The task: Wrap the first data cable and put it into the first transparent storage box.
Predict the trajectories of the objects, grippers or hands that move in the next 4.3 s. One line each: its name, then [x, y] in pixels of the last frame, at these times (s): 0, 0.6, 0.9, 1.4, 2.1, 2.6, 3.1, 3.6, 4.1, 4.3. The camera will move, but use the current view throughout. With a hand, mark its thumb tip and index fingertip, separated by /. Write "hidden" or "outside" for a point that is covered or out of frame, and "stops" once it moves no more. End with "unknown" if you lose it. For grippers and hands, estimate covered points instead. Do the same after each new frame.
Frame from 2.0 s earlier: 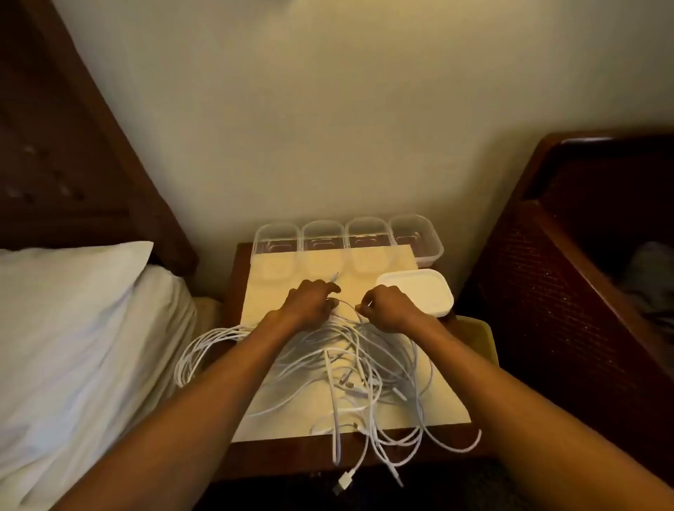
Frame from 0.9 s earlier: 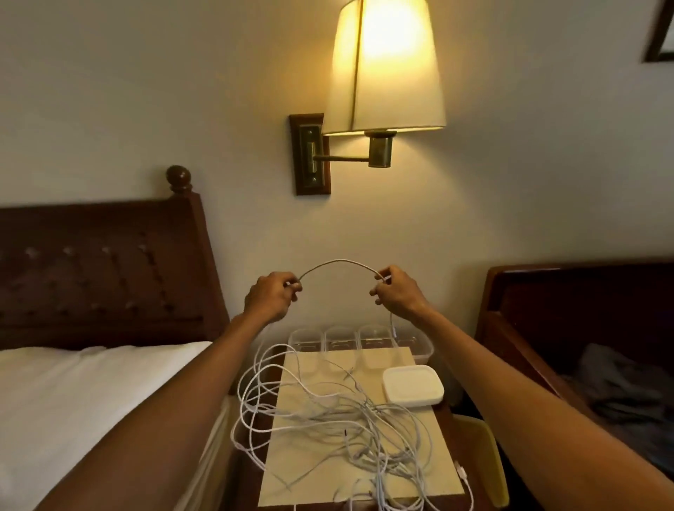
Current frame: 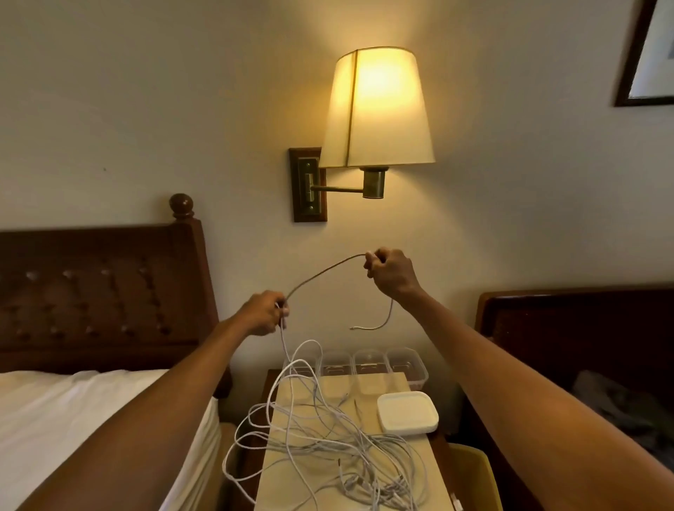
white data cable: [300, 286] [324, 234] [330, 244] [346, 214] [340, 256] [318, 277] [334, 245] [326, 317] [294, 276] [290, 255]
left hand: [281, 311]/[287, 316] [314, 241]/[317, 234] [327, 252]/[329, 248] [302, 250]/[306, 257] [331, 225]/[334, 221] [339, 249]/[336, 248] [321, 257]/[330, 265] [362, 282]/[366, 283] [359, 260]/[363, 261] [352, 232]/[355, 228]
right hand: [368, 251]/[364, 267] [336, 239]/[351, 225] [342, 240]/[337, 250] [385, 218]/[378, 234] [336, 287]/[334, 304] [364, 243]/[360, 266] [386, 215]/[379, 224] [383, 227]/[375, 220] [367, 248]/[354, 250] [369, 256]/[346, 272]

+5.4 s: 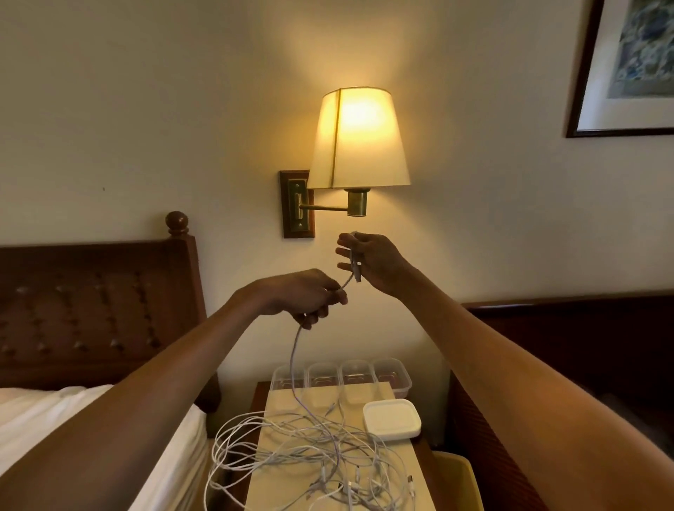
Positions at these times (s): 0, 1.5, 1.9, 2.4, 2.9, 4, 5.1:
white data cable: [339, 287] [337, 285] [337, 287] [331, 290] [341, 265] [335, 292] [347, 268]
left hand: [339, 294]/[347, 303] [330, 300]/[330, 321] [325, 286]/[326, 293] [304, 248]/[303, 246] [306, 281]/[316, 282] [307, 252]/[313, 250] [334, 262]/[338, 261]
right hand: [346, 240]/[340, 238] [340, 238]/[327, 244] [337, 256]/[329, 266] [333, 257]/[307, 289] [347, 239]/[322, 250] [338, 268]/[338, 284] [360, 243]/[353, 262]

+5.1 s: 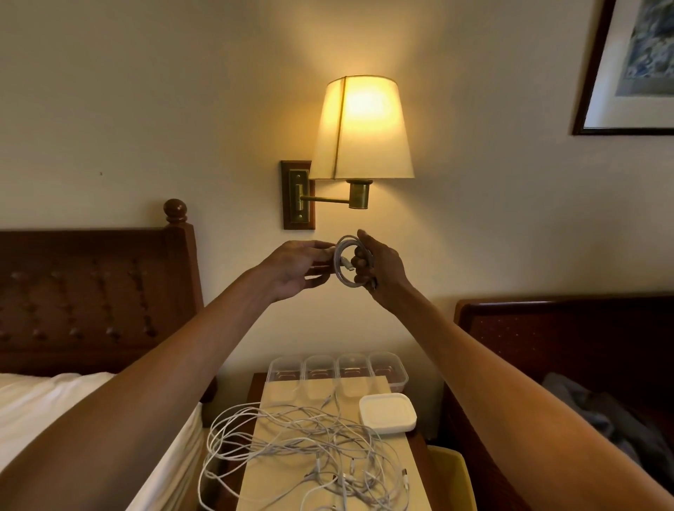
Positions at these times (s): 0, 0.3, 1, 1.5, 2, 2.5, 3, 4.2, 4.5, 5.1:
white data cable: [349, 260] [346, 262] [340, 281] [342, 287] [330, 265] [330, 261] [333, 263] [322, 271] [319, 263] [301, 283]
left hand: [335, 253]/[340, 253] [344, 268]/[342, 258] [313, 274]/[316, 276] [293, 268]/[294, 266] [296, 270]/[300, 264] [311, 259]/[319, 258] [343, 263]/[338, 270] [311, 305]/[317, 282] [313, 284]/[316, 274] [290, 290]/[290, 286]
right hand: [362, 234]/[355, 254] [361, 233]/[353, 257] [340, 253]/[343, 278] [338, 264]/[344, 285] [335, 243]/[329, 261] [343, 240]/[332, 254] [346, 242]/[335, 255] [327, 239]/[323, 259] [331, 243]/[327, 256] [317, 285]/[317, 281]

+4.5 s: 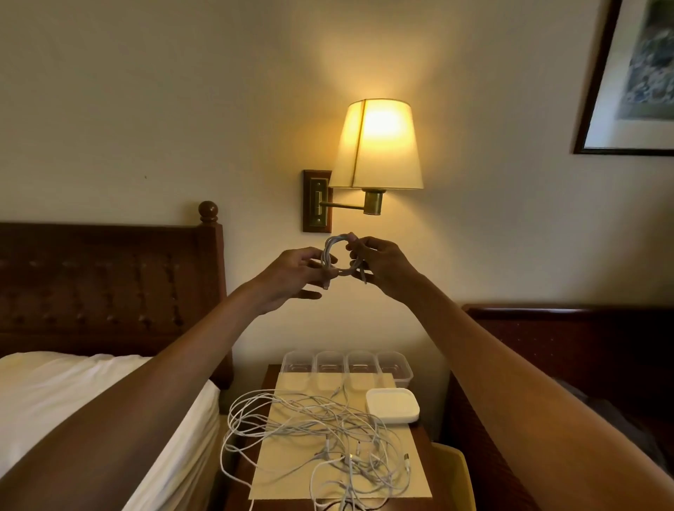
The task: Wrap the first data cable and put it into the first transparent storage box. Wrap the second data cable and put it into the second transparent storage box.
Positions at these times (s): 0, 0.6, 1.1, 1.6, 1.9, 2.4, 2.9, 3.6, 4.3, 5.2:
white data cable: [339, 256] [322, 273] [316, 327] [304, 359] [292, 364] [291, 372] [290, 374] [295, 371] stops
white data cable: hidden hidden hidden hidden hidden hidden hidden hidden [312, 362] [337, 283]
left hand: [334, 272]/[336, 265] [314, 278]/[313, 275] [290, 311]/[289, 317] [281, 351]/[282, 356] [276, 355]/[279, 364] [279, 363]/[284, 368] [280, 364]/[284, 368] [283, 359]/[282, 365] [307, 364]/[307, 366] [329, 275]/[329, 277]
right hand: [350, 239]/[345, 251] [336, 275]/[336, 272] [327, 322]/[325, 320] [311, 352]/[309, 350] [299, 360]/[298, 356] [295, 365]/[299, 359] [289, 381]/[287, 368] [298, 372]/[298, 369] [319, 370]/[319, 375] [349, 333]/[347, 337]

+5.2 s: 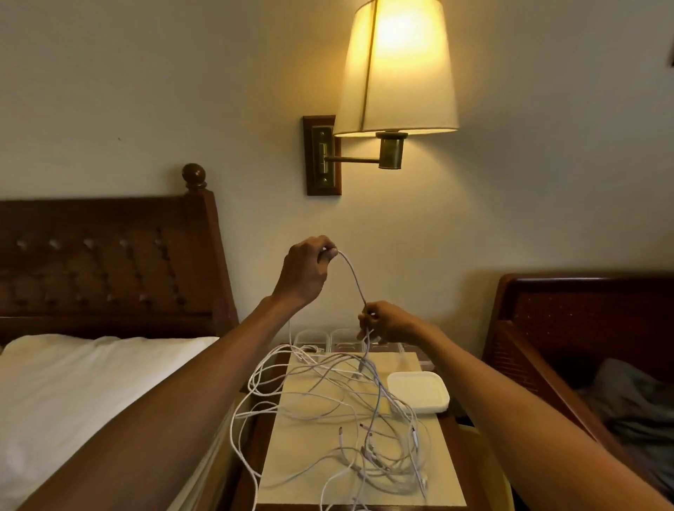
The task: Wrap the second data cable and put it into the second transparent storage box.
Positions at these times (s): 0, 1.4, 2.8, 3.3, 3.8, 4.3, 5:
white data cable: [345, 259] [307, 199] [338, 193] [296, 188] [310, 220] [302, 259] [292, 201]
left hand: [334, 251]/[335, 253] [294, 219]/[300, 227] [323, 163]/[327, 160] [309, 185]/[305, 185] [315, 189]/[318, 191] [343, 244]/[351, 247] [342, 190]/[342, 188]
right hand: [364, 320]/[361, 324] [388, 213]/[397, 205] [344, 208]/[337, 230] [359, 200]/[356, 222] [368, 189]/[370, 214] [381, 194]/[361, 185] [352, 220]/[331, 217]

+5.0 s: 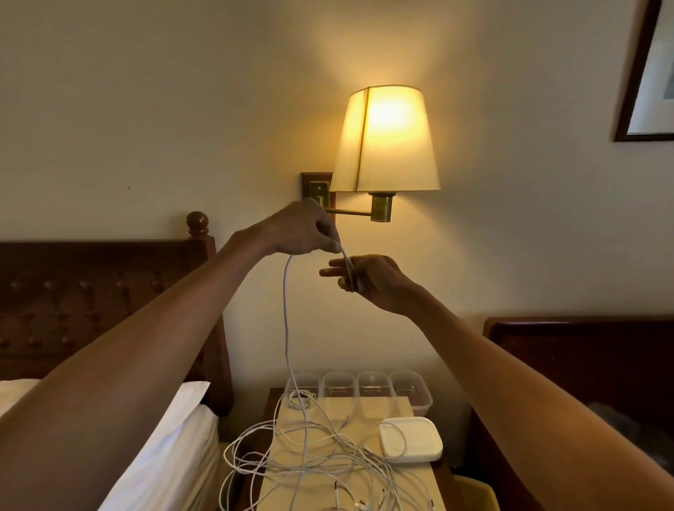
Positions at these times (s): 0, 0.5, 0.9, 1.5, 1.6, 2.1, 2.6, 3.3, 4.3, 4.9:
white data cable: [295, 254] [340, 261] [331, 266] [357, 279] [358, 278] [334, 272] [339, 274] [360, 279] [357, 260] [349, 291]
left hand: [340, 246]/[340, 244] [342, 244]/[339, 239] [326, 256]/[331, 257] [342, 291]/[350, 300] [344, 286]/[347, 294] [323, 253]/[327, 253] [324, 267]/[329, 281] [354, 282]/[355, 293] [332, 294]/[346, 291] [333, 279]/[346, 284]
right hand: [348, 271]/[329, 268] [352, 258]/[330, 271] [348, 254]/[331, 256] [357, 246]/[348, 242] [357, 252]/[347, 249] [337, 265]/[316, 284] [346, 248]/[329, 256] [358, 257]/[350, 267] [364, 233]/[342, 236] [351, 286]/[343, 308]

